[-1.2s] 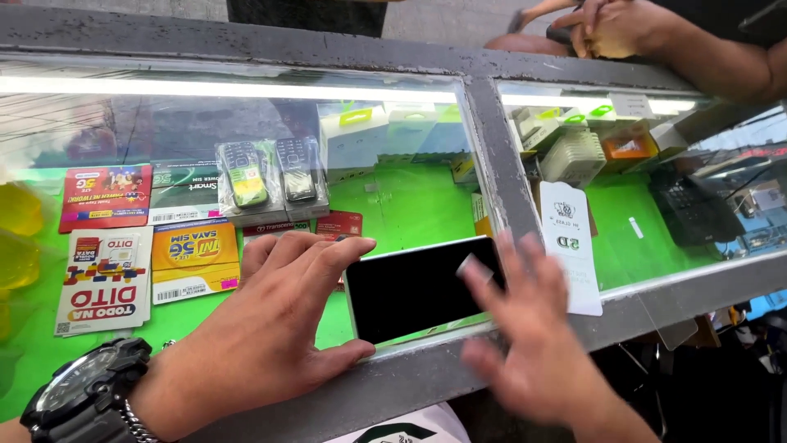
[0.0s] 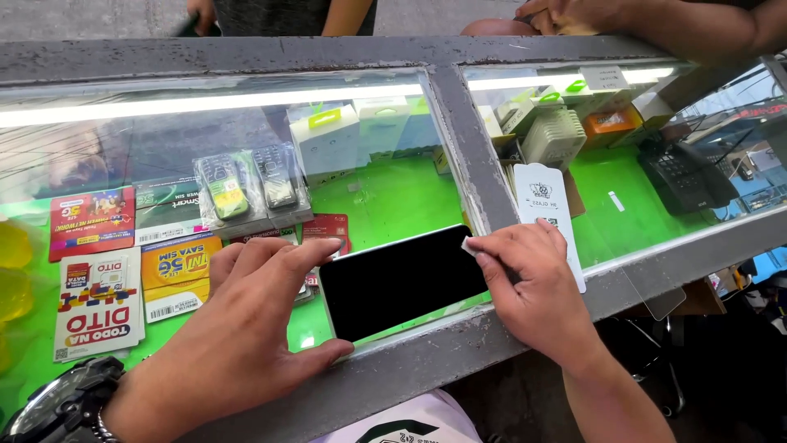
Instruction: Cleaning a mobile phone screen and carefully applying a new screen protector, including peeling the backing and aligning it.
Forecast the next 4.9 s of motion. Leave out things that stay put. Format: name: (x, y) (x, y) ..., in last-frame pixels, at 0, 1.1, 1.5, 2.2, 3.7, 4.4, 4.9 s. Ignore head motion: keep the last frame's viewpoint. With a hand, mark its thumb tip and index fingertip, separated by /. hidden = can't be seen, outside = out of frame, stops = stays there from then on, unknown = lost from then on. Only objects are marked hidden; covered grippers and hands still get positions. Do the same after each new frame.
small white dust-removal sticker: (470, 247) (370, 235) (349, 200) stops
small white dust-removal sticker: hidden hidden hidden (284, 256) (329, 246) (307, 272) (464, 276)
small pink sticker backing: hidden hidden (290, 228) (304, 247) hidden (203, 189) (203, 189)
left hand: (344, 352)/(338, 250) (245, 284)/(258, 243) (258, 252)/(264, 240) (275, 272)/(260, 271) (298, 278)/(277, 230) (297, 279)/(286, 288) (342, 363)/(322, 258)
right hand: (480, 258)/(468, 249) (375, 236)/(374, 234) (325, 243)/(308, 212) (296, 256)/(289, 250) (324, 230)/(342, 256) (316, 260)/(319, 263) (466, 271)/(466, 270)

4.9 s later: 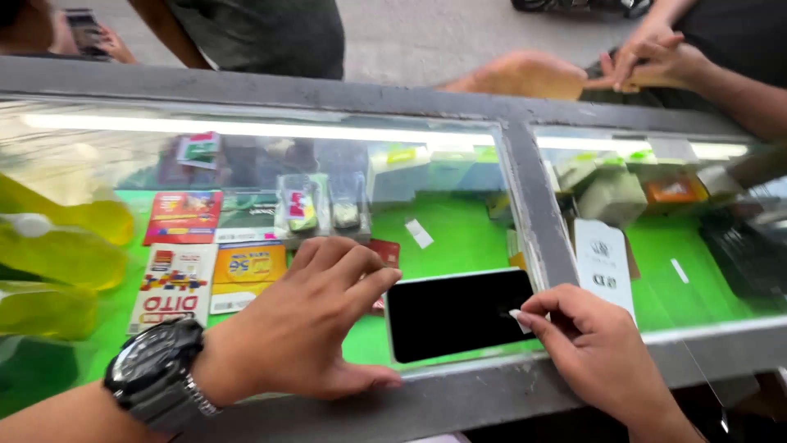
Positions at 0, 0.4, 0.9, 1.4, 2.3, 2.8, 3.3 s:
black-screen smartphone: (460, 315) (459, 313) (459, 312) (462, 308) (468, 308) outside hidden
small white dust-removal sticker: (520, 320) (529, 318) (529, 314) (477, 335) (512, 312) outside hidden
left hand: (400, 380)/(396, 278) (410, 376)/(400, 275) (405, 372)/(396, 272) (408, 372)/(394, 271) (407, 355)/(423, 266) unknown
right hand: (523, 315)/(522, 315) (534, 319)/(527, 305) (536, 371)/(528, 314) (493, 398)/(475, 332) (512, 346)/(513, 311) outside (449, 343)/(441, 327)

